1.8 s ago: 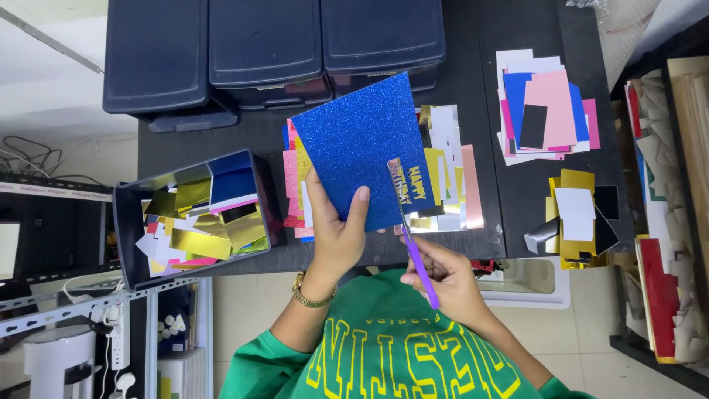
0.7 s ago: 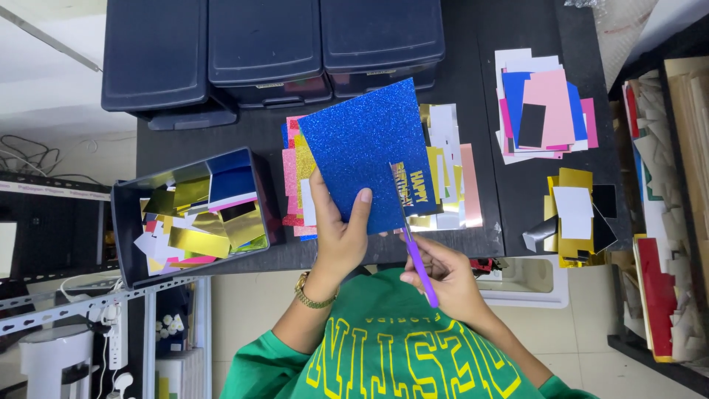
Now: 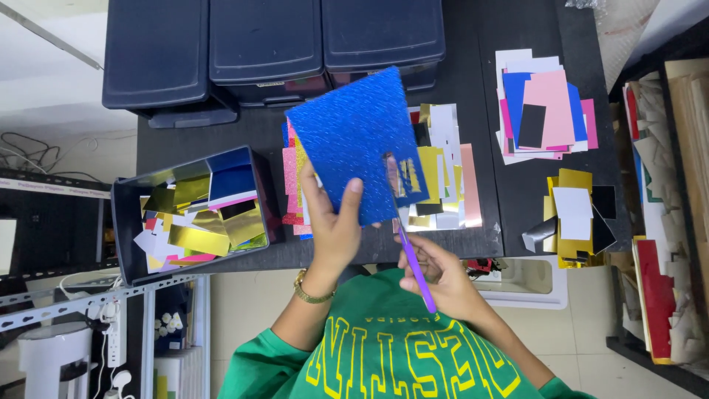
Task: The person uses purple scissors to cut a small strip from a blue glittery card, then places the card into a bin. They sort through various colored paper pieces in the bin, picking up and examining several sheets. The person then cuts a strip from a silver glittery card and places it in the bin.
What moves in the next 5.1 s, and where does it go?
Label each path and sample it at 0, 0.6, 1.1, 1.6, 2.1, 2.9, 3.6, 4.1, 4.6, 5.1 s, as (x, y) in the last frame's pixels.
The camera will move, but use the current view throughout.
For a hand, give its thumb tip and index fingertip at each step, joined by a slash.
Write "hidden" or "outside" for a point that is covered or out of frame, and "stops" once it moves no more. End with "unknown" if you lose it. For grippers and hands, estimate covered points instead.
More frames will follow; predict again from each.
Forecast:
purple scissors: (407, 244) (514, 189) (458, 217) (424, 256) (426, 256) (422, 260) (420, 254) (418, 253) (501, 219) (510, 225)
blue glitter card: (357, 142) (411, 201) (351, 152) (365, 145) (380, 153) (376, 155) (371, 152) (368, 152) (349, 154) (389, 185)
Happy Birthday cutout piece: hidden hidden hidden hidden hidden hidden hidden (354, 202) (351, 199) (392, 220)
left hand: (343, 177)/(308, 143) (381, 220)/(367, 168) (322, 187)/(322, 184) (329, 183)/(327, 190) (343, 192)/(337, 207) (339, 193)/(334, 203) (337, 189)/(334, 195) (333, 187)/(332, 194) (328, 181)/(330, 178) (371, 201)/(373, 206)
right hand: (398, 284)/(400, 235) (445, 205)/(480, 185) (430, 266)/(439, 221) (418, 295)/(405, 249) (414, 295)/(405, 247) (411, 300)/(404, 248) (411, 296)/(405, 249) (409, 296)/(403, 250) (501, 240)/(511, 221) (451, 233)/(448, 224)

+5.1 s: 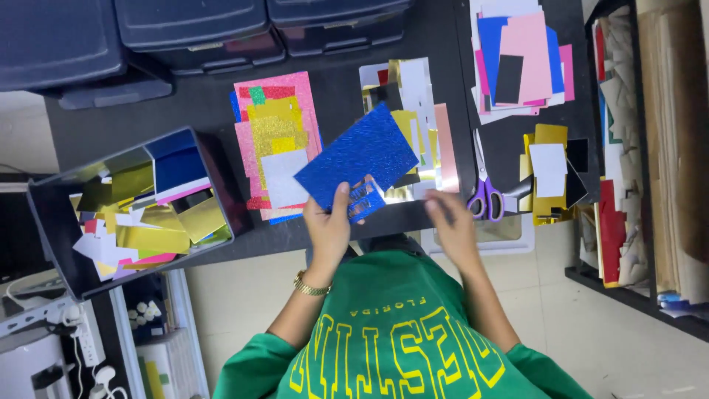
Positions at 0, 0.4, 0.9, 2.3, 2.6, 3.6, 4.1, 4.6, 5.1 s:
blue glitter card: (359, 157) (349, 160) (274, 160) (285, 151) stops
blue metallic card: (177, 164) (177, 164) (177, 164) (177, 164) (177, 164) (177, 164) (188, 163) (235, 187) (279, 209)
left hand: (340, 181)/(343, 185) (337, 182)/(342, 182) (277, 183)/(284, 177) unknown
right hand: (429, 202)/(425, 192) (401, 214)/(398, 211) (376, 215)/(372, 197) (477, 240)/(473, 242) (454, 245)/(449, 249) (208, 252)/(206, 250) outside/(11, 364) (110, 227)/(102, 206) (272, 218)/(272, 210)

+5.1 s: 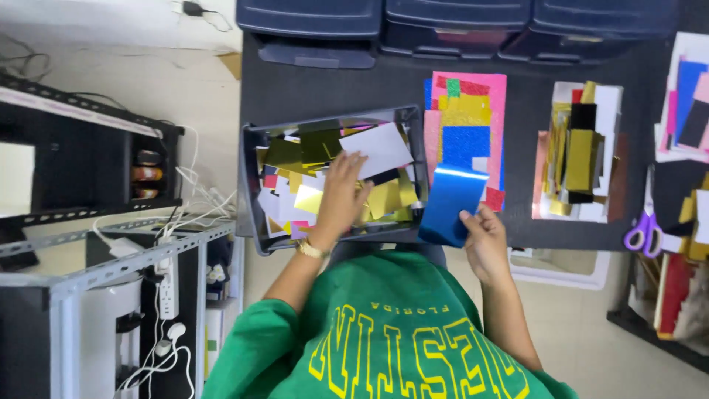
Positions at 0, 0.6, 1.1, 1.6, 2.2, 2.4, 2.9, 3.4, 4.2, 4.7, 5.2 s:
blue metallic card: (452, 206) (554, 219) (583, 166) (586, 160) (583, 186) stops
bright pink card: hidden hidden hidden (363, 128) (416, 181) (465, 184) outside outside outside outside hidden
white square card: (377, 150) (377, 136) (369, 129) (361, 151) (381, 152) (417, 178) (517, 163) (566, 165) (581, 159) stops
left hand: (370, 184)/(369, 160) (376, 157)/(376, 148) (366, 138)/(363, 132) (335, 126)/(336, 122) (379, 202)/(381, 188) (424, 208)/(424, 190) (505, 184)/(503, 166) (554, 172)/(566, 163) (580, 166)/(585, 158) (429, 152)/(428, 135) (357, 180)/(346, 181)
right hand: (465, 214)/(465, 206) (575, 221)/(581, 219) (601, 163)/(611, 161) (587, 162)/(593, 154) (441, 184)/(463, 163) (492, 184)/(505, 178) outside outside (697, 150)/outside (680, 147)/(683, 138) (470, 175)/(470, 169)

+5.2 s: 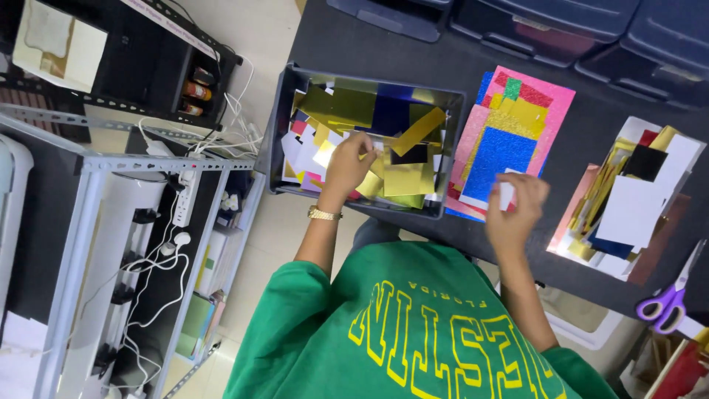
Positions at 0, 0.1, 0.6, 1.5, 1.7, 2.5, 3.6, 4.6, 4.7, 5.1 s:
bunch of gold and navy foil cards: hidden (355, 127) (289, 160) (289, 158) (298, 160) (296, 170) (352, 164) (369, 183) (366, 188) (347, 224)
narrow gold foil strip: (420, 130) (420, 130) (396, 147) (294, 125) stops
left hand: (381, 154)/(371, 152) (357, 143)/(351, 145) (296, 166)/(286, 140) (287, 160)/(285, 147) (296, 156)/(302, 151) (287, 170)/(286, 151) (343, 164)/(345, 151) (351, 175)/(339, 145) (353, 181)/(346, 154) (336, 215)/(343, 190)
right hand: (496, 186)/(497, 179) (451, 185)/(450, 175) (413, 146)/(408, 125) (350, 136)/(345, 131) (344, 167)/(341, 166) (368, 141)/(363, 123) (393, 171)/(378, 160) (411, 160)/(405, 150) (396, 163)/(388, 152) (392, 157)/(387, 146)

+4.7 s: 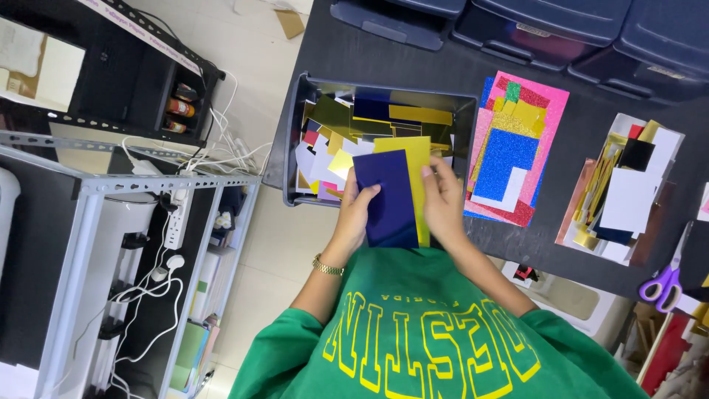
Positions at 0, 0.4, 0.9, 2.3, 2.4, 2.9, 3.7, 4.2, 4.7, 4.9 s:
bunch of gold and navy foil cards: (393, 193) (368, 232) (370, 237) (430, 207) (455, 202) (530, 184) (337, 180) (281, 163) (303, 156) (321, 151)
narrow gold foil strip: (420, 114) (420, 114) (380, 115) outside outside outside hidden hidden hidden hidden
gold foil card with small black piece: hidden (415, 181) (415, 181) (415, 181) (415, 181) (415, 181) (415, 181) (408, 184) (396, 138) (398, 141)
left hand: (379, 188)/(368, 161) (357, 224)/(361, 198) (358, 231)/(365, 206) (419, 189)/(419, 178) (446, 187)/(446, 176) (533, 186)/(528, 172) (328, 186)/(320, 164) (271, 171)/(267, 143) (294, 154)/(290, 130) (311, 151)/(302, 126)
right hand: (425, 166)/(416, 156) (415, 162)/(409, 151) (403, 128)/(402, 110) (660, 230)/(675, 223) (693, 268)/(706, 264) outside (466, 155)/(462, 138) (418, 178)/(416, 161) (422, 138)/(424, 122) (423, 148)/(432, 130)

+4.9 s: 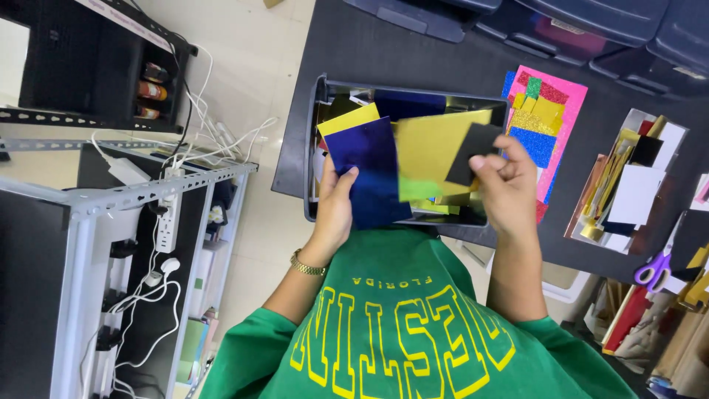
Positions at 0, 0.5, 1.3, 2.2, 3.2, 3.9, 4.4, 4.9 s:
bunch of gold and navy foil cards: (366, 168) (396, 208) (316, 182) (279, 180) (334, 155) (285, 168) (289, 168) (328, 161)
gold foil card with small black piece: (445, 153) (403, 217) (323, 183) (286, 181) hidden hidden hidden hidden
notched navy foil card: (410, 104) (410, 104) (410, 104) (410, 104) (410, 104) (406, 104) (392, 115) (379, 156)
left hand: (356, 170)/(343, 140) (388, 204)/(375, 166) (309, 190)/(289, 170) (271, 194)/(251, 170) (332, 176)/(315, 158) (276, 183)/(256, 165) (281, 185)/(262, 162) (319, 175)/(299, 153)
right hand: (474, 162)/(485, 143) (409, 199)/(405, 185) (400, 183)/(412, 174) (379, 199)/(385, 174) (342, 189)/(348, 182) (412, 121)/(407, 111) (390, 129)/(400, 108) (381, 150)/(389, 135)

